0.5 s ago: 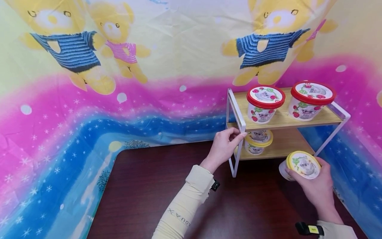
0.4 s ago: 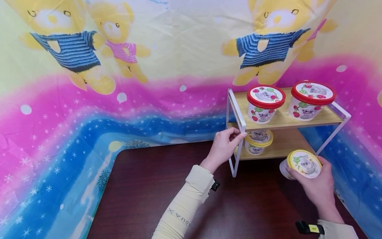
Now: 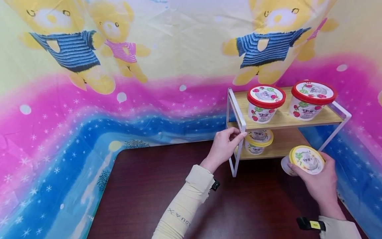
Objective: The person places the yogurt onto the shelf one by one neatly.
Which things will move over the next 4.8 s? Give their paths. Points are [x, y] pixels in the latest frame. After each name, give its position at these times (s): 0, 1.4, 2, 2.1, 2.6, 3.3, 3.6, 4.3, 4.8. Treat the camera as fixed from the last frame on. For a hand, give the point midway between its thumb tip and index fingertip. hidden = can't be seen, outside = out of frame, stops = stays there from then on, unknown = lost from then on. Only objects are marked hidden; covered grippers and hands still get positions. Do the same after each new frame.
yogurt cup with yellow lid: [303, 162] [304, 149] [303, 145] [303, 144] [302, 142] [299, 141] [298, 140] [294, 139] [294, 139]
right hand: [310, 158] [311, 145] [310, 141] [309, 140] [308, 138] [306, 135] [304, 133] [300, 130] [300, 130]

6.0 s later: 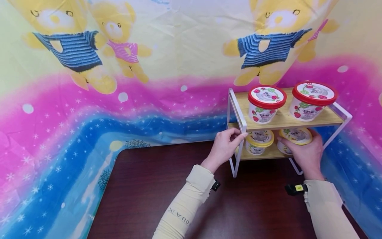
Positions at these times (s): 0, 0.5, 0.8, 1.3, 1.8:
right hand: [300, 131] [302, 131] [304, 130] [307, 131] [309, 134]

